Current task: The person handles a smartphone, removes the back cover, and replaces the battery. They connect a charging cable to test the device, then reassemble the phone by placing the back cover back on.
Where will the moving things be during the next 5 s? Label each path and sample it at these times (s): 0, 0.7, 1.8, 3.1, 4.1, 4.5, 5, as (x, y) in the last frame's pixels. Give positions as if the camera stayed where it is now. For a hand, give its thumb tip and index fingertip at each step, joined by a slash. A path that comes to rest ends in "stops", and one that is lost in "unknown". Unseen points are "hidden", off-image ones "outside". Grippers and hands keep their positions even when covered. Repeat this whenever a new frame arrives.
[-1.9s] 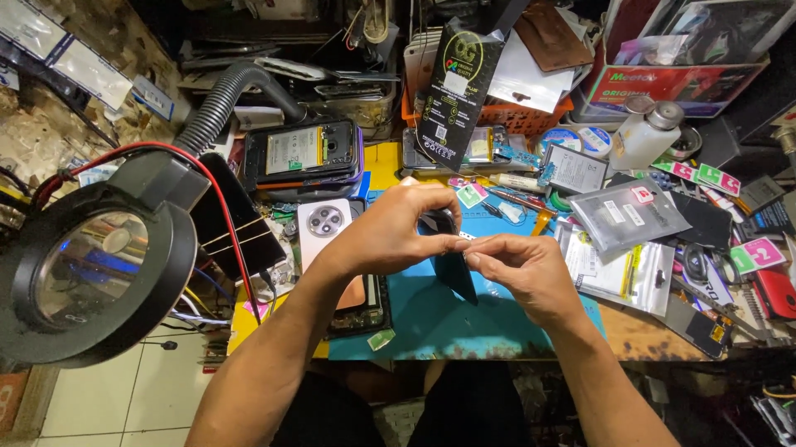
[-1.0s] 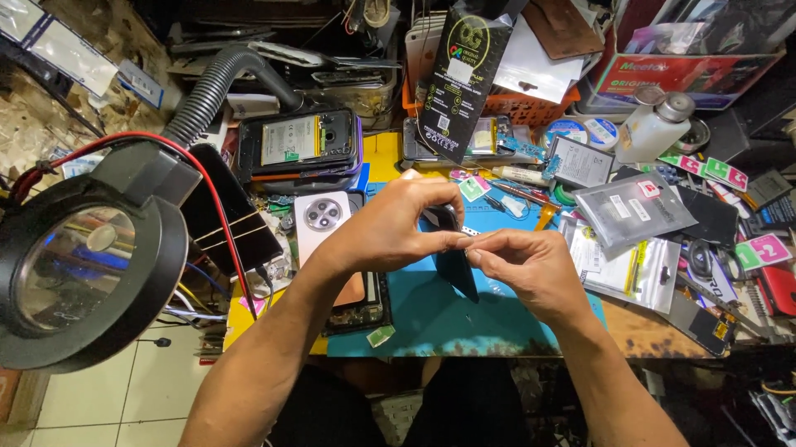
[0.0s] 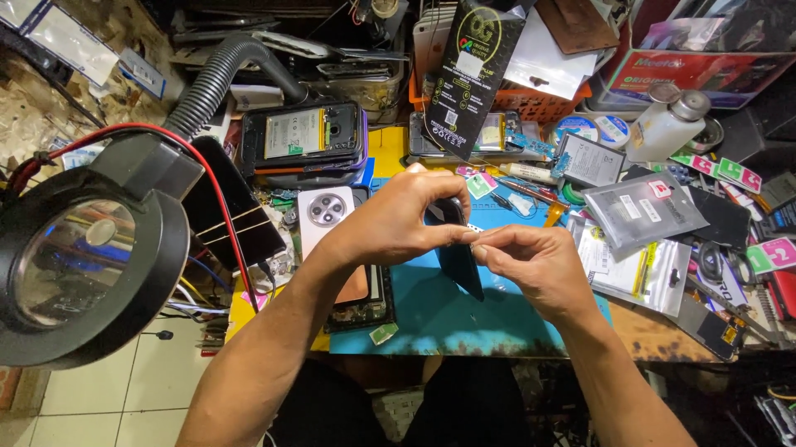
black smartphone with open back: (458, 256) (457, 252) (455, 252) (456, 251) (365, 402) outside (225, 426)
left hand: (473, 232)/(469, 217) (475, 229)/(471, 214) (475, 227)/(471, 212) (477, 224)/(471, 210) outside/(387, 437) outside (269, 438)/(261, 409)
right hand: (480, 255)/(475, 243) (482, 253)/(477, 239) (480, 251)/(477, 240) (484, 244)/(479, 235) (400, 425)/(398, 388) outside outside/(327, 442)

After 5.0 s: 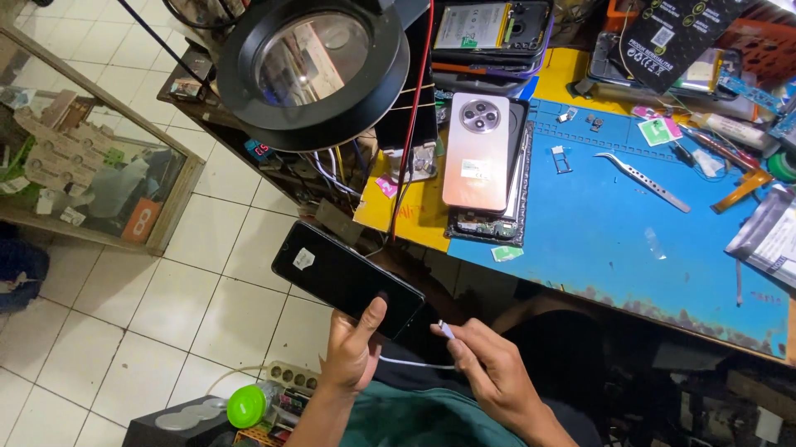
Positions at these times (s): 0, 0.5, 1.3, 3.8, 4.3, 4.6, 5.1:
black smartphone with open back: (348, 281) (355, 275) (366, 277) hidden hidden (611, 190) (614, 179)
white charging cable: (417, 364) (418, 346) (439, 346) hidden hidden (584, 279) (572, 327)
left hand: (384, 305)/(378, 280) (385, 297)/(381, 314) (396, 305)/(394, 275) unknown
right hand: (453, 344)/(435, 325) (435, 331)/(429, 325) (448, 340)/(444, 340) unknown

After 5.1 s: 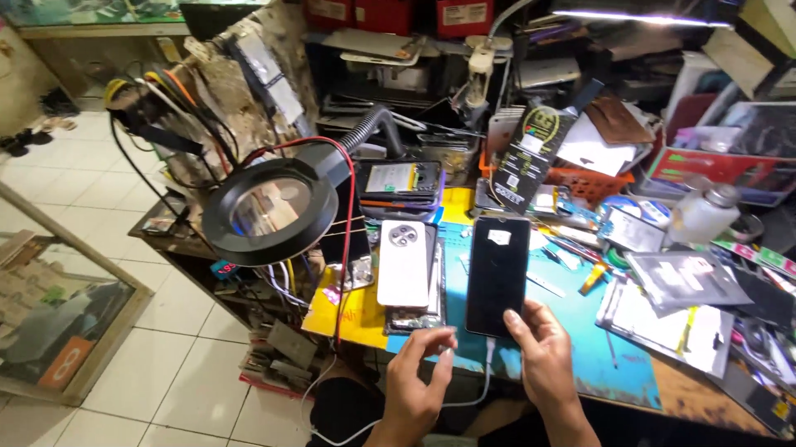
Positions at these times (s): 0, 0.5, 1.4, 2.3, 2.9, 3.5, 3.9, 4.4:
black smartphone with open back: (498, 277) (488, 274) (487, 280) (498, 245) (514, 223) (498, 241) (506, 236) (507, 239)
white charging cable: (479, 397) (485, 404) (492, 410) (492, 335) (492, 289) (499, 295) (504, 299) (505, 305)
left hand: (448, 352)/(453, 330) (512, 304)/(469, 261) (519, 310)/(459, 271) (502, 245)/(483, 230) (504, 217)/(500, 208) (521, 232)/(502, 237) (495, 223)/(498, 221) (487, 217)/(492, 226)
right hand: (509, 313)/(512, 302) (504, 321)/(507, 307) (504, 344)/(500, 319) (524, 274)/(510, 258) (529, 234)/(521, 224) (518, 252)/(509, 242) (520, 251)/(509, 235) (525, 249)/(510, 236)

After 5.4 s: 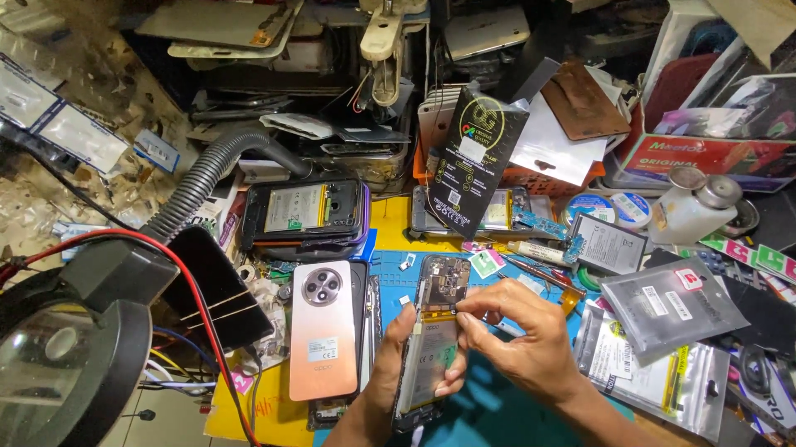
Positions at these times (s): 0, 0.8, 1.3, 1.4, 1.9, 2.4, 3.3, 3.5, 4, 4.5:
black smartphone with open back: (433, 341) (380, 293) (428, 345) (431, 348) (435, 352) (440, 357) (449, 330) (442, 331) (403, 349) (421, 341)
white charging cable: (417, 438) (431, 413) outside outside outside outside (421, 446) outside outside outside
phone battery with green pull tab: (432, 360) (391, 312) (428, 368) (430, 371) (434, 374) (436, 382) hidden hidden hidden hidden
left hand: (405, 309)/(464, 324) (356, 271)/(393, 237) (401, 317)/(468, 311) (405, 321)/(472, 319) (415, 329)/(475, 322) (428, 342)/(477, 323) (474, 334)/(417, 249) (482, 358)/(407, 245) (442, 371)/(386, 290) (410, 344)/(380, 294)
right hand: (460, 316)/(460, 315) (437, 350)/(439, 343) (466, 309)/(457, 294) (466, 310)/(459, 299) (462, 317)/(464, 305) (462, 321)/(464, 311) (490, 329)/(443, 305) (495, 327)/(433, 289) (464, 331)/(450, 310) (436, 411)/(432, 412)

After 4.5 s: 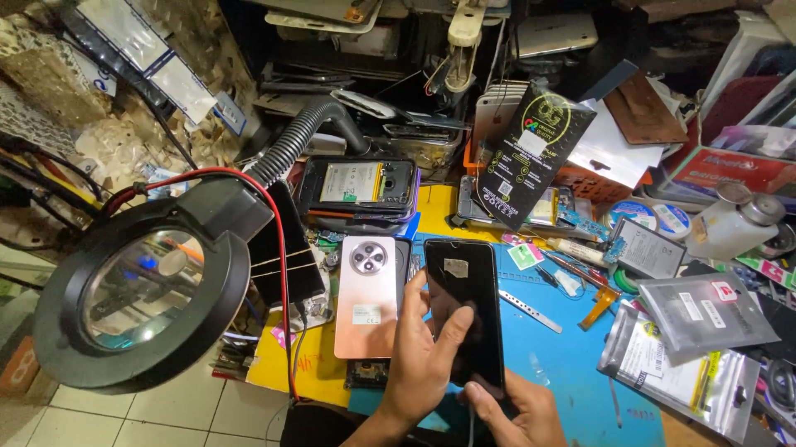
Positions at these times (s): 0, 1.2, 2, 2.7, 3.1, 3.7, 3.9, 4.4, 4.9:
black smartphone with open back: (465, 317) (497, 318) (477, 333) (462, 345) (442, 338) (469, 323) (471, 325) (475, 327) (440, 326)
white charging cable: (471, 425) hidden (500, 441) hidden hidden (493, 440) (493, 440) (504, 440) (542, 420)
left hand: (466, 312)/(434, 267) (435, 332)/(440, 292) (439, 313)/(449, 303) (498, 354)/(448, 289) (446, 335)/(444, 278) (512, 341)/(457, 276) (515, 345)/(455, 273) (517, 344)/(468, 282) (441, 336)/(451, 257)
right hand: (470, 386)/(463, 387) (469, 376)/(464, 390) (498, 409)/(486, 414) (481, 405)/(476, 419) (473, 417)/(463, 399) (491, 402)/(483, 405) (492, 405)/(488, 407) (500, 404)/(493, 408) (537, 389)/(526, 384)

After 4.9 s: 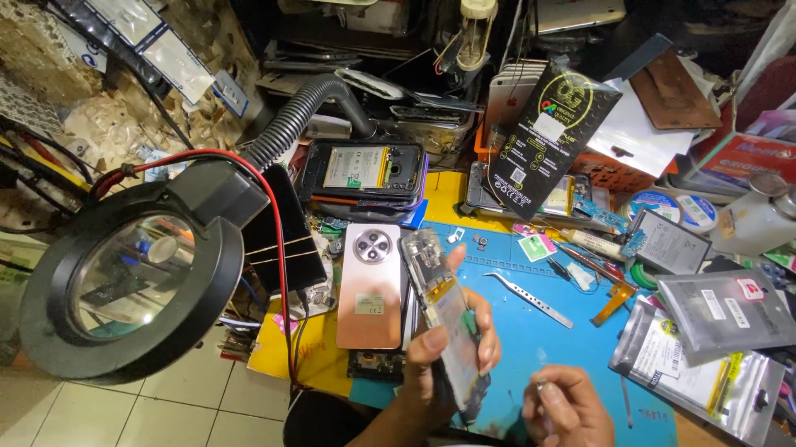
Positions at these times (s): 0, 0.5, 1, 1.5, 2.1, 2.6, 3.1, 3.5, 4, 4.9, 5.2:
black smartphone with open back: (444, 320) (464, 357) (472, 355) (470, 345) (458, 331) (437, 316) (463, 327) (466, 338) (458, 319) (484, 329) (487, 330)
white charging cable: (547, 416) (518, 412) (519, 406) (499, 441) (513, 433) (531, 433) (559, 361) (548, 361) (595, 391) outside outside
phone battery with green pull tab: (455, 338) (464, 376) (472, 373) (470, 363) (488, 360) (511, 353) (521, 353) (521, 353) (521, 353) hidden hidden
phone battery with yellow edges: (557, 196) (557, 196) (557, 196) (557, 196) (557, 196) (557, 196) (557, 196) (560, 190) (651, 232) (482, 366) (488, 368)
left hand: (445, 331)/(458, 248) (439, 339)/(504, 356) (456, 337)/(518, 357) (440, 315)/(505, 291) (434, 302)/(491, 274) (404, 294)/(461, 290) (465, 309)/(483, 294) (445, 315)/(494, 311) (437, 300)/(481, 287) (488, 338)/(505, 331) (486, 334)/(505, 332)
right hand: (543, 385)/(532, 380) (501, 340)/(501, 327) (505, 327)/(515, 338) (493, 362)/(490, 319) (516, 348)/(513, 306) (515, 339)/(509, 314) (563, 216)/(571, 214) (565, 190)/(572, 201) (686, 257)/(697, 259) (510, 346)/(505, 330) (528, 369)/(514, 313)

